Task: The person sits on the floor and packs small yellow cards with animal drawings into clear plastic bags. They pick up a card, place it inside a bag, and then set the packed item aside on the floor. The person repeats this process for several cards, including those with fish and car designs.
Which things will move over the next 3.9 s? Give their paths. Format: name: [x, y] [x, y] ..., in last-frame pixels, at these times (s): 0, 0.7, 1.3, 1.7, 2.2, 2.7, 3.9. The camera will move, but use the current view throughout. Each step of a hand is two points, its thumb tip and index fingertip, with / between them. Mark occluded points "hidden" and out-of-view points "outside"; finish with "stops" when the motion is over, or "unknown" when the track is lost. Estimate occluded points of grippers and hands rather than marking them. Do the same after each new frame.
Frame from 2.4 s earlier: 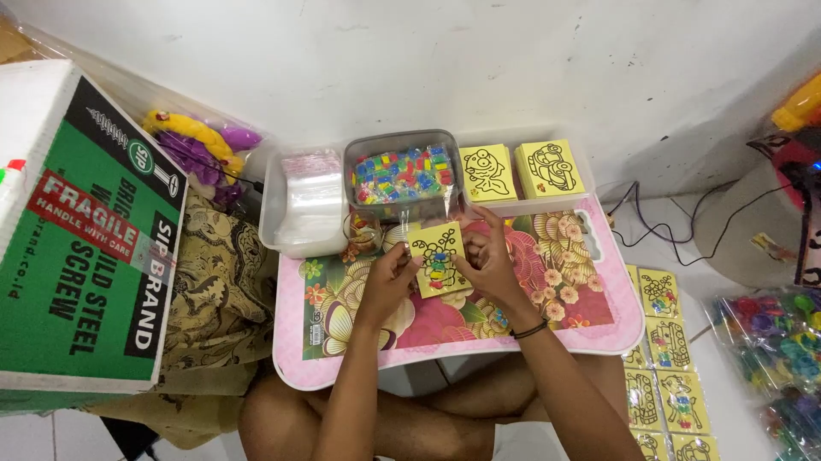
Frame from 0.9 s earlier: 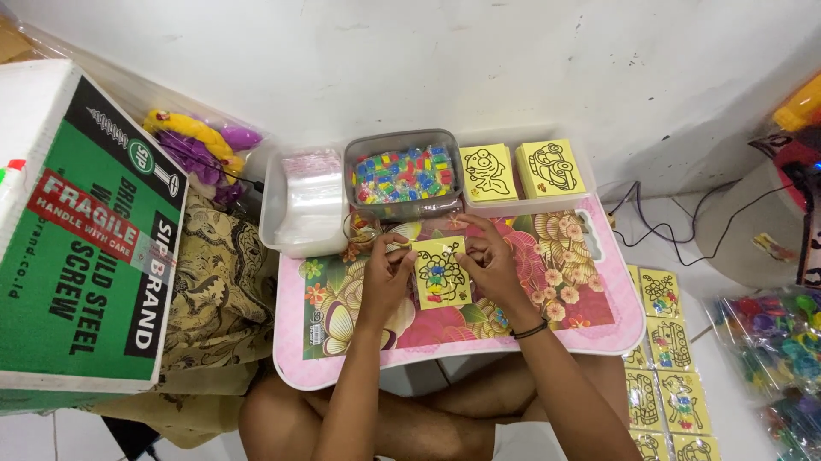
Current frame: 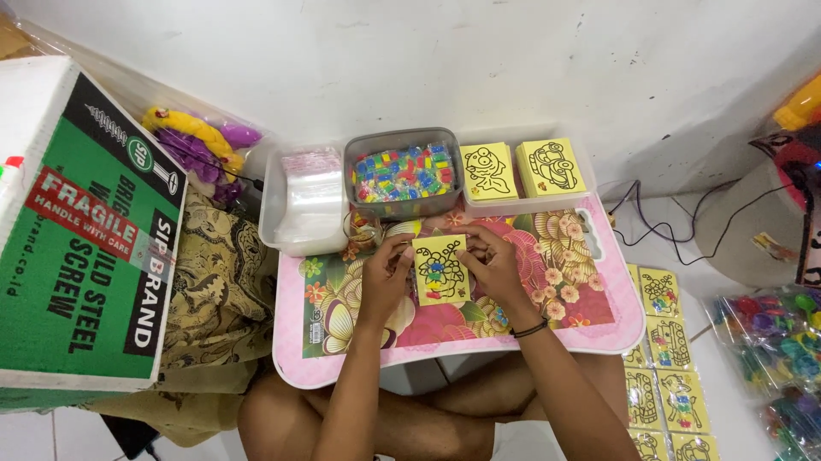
left hand: [409, 250]/[415, 235] [407, 248]/[416, 246] [407, 249]/[417, 248] [403, 252]/[409, 242] [433, 267]/[434, 262] [436, 267]/[433, 258] [434, 268]/[415, 236]
right hand: [455, 251]/[451, 227] [466, 240]/[457, 237] [464, 239]/[458, 240] [466, 238]/[458, 237] [460, 239]/[462, 228] [439, 266]/[440, 261] [442, 269]/[456, 236]

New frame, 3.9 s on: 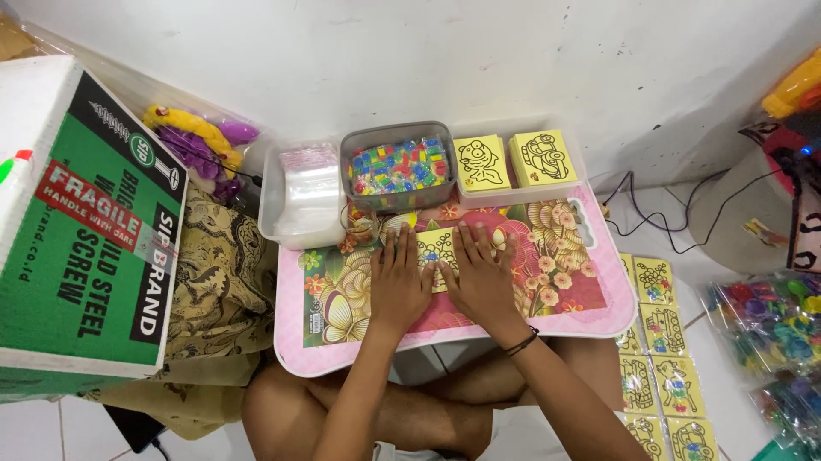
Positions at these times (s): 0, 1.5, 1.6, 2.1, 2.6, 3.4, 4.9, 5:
bagged yellow card with colorful pieces: [437, 259] [452, 281] [465, 270] [613, 274] [767, 354] [721, 379] [698, 346] [698, 347]
left hand: [433, 262]/[413, 231] [421, 274]/[412, 249] [412, 271]/[410, 251] [422, 285]/[428, 275] [430, 291]/[436, 283] [427, 293]/[432, 284] [396, 290]/[396, 282] [399, 290]/[398, 282]
right hand: [441, 263]/[454, 230] [470, 266]/[471, 262] [483, 259]/[484, 255] [625, 262]/[623, 264] [789, 360]/[783, 351] [737, 381]/[741, 379] [671, 350]/[680, 333] [671, 351]/[679, 333]

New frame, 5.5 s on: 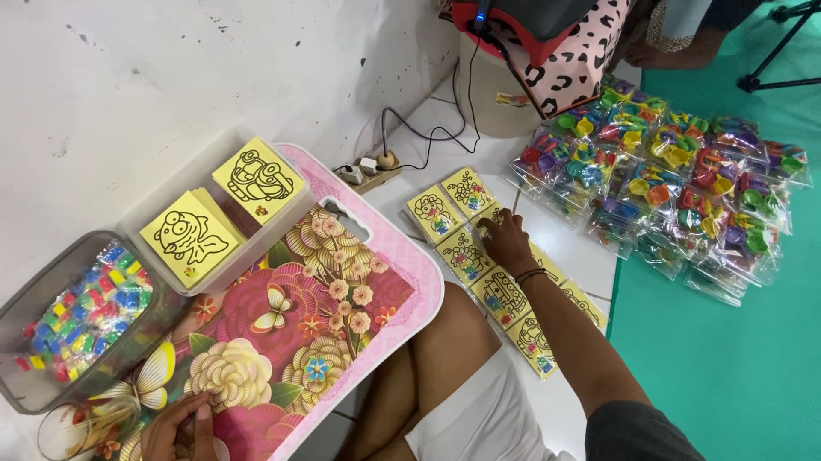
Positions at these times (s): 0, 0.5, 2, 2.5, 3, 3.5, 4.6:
bagged yellow card with colorful pieces: [493, 229] [488, 227] [484, 245] stops
left hand: [208, 410]/[201, 404] [211, 408]/[208, 401] [195, 415]/[196, 404] [182, 420]/[186, 416] [184, 423]/[191, 421] [184, 425]/[186, 419] [177, 433]/[180, 424]
right hand: [487, 238]/[481, 221] [485, 230]/[485, 211] [291, 274]/[266, 249] [242, 342]/[230, 326] [243, 339]/[234, 323] [237, 346]/[230, 330] [238, 339]/[230, 322]

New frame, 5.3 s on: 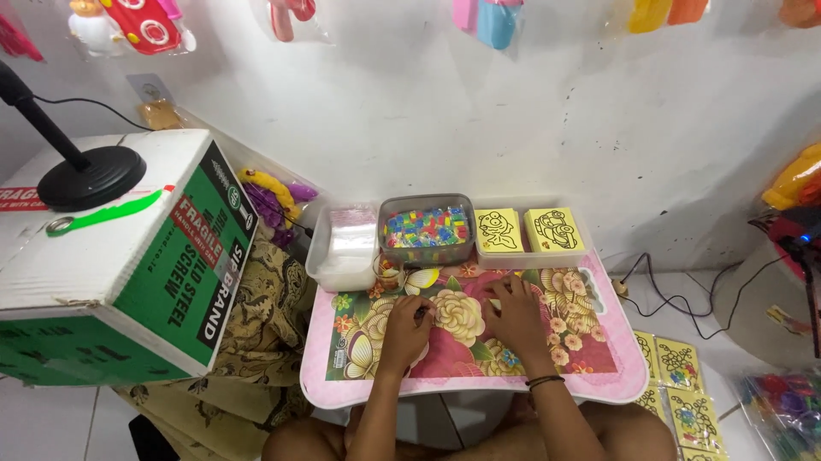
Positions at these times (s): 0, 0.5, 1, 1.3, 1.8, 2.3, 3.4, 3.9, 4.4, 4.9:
clear plastic bag: hidden hidden hidden hidden hidden [354, 244] [480, 306] [469, 293] stops
left hand: [432, 314]/[436, 314] [431, 311]/[435, 310] [410, 302]/[415, 295] [354, 252]/[355, 244] [358, 267]/[349, 264] [349, 240]/[351, 233] [469, 328]/[470, 322] [444, 308]/[424, 279] [450, 295]/[453, 300] [442, 294]/[446, 300]
right hand: [485, 303]/[485, 293] [488, 304]/[486, 293] [486, 307]/[485, 298] [486, 308]/[484, 298] [486, 307]/[486, 298] [487, 303]/[485, 295] [491, 294]/[487, 294] [508, 284]/[505, 280] stops

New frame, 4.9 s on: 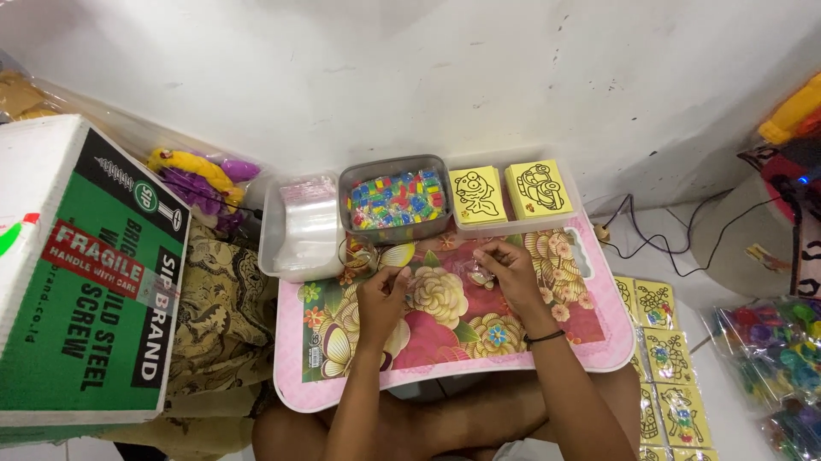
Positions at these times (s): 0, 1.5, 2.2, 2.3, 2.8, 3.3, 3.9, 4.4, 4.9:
clear plastic bag: [441, 270] [443, 267] [439, 265] [442, 265] [442, 262] [423, 263] [430, 265] stops
right hand: [475, 252]/[475, 254] [481, 245]/[463, 258] [483, 249]/[463, 236] [483, 249]/[463, 238] [511, 241]/[486, 229] [498, 206]/[505, 201] [491, 206]/[507, 202] [493, 206]/[508, 204] [491, 205]/[510, 198]

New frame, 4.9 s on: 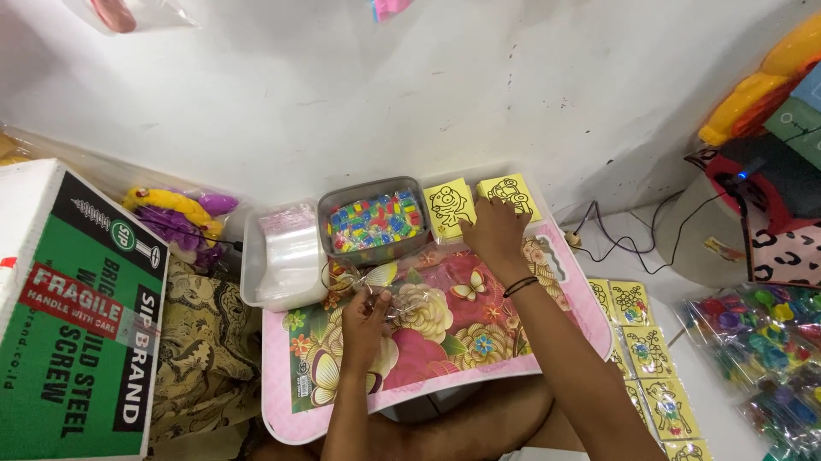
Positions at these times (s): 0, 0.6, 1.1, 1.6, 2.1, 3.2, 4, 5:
yellow fish card: [450, 209] [450, 209] [448, 204] [501, 196] [495, 195] [504, 199] stops
yellow fish card: hidden hidden hidden [450, 212] [450, 212] [450, 212] [450, 204] [476, 255]
right hand: [463, 223]/[480, 215] [466, 225]/[478, 217] [463, 213]/[470, 199] [524, 203]/[528, 194] [484, 211]/[496, 189] [459, 227]/[480, 223] [467, 211]/[472, 212] [508, 247]/[499, 250]

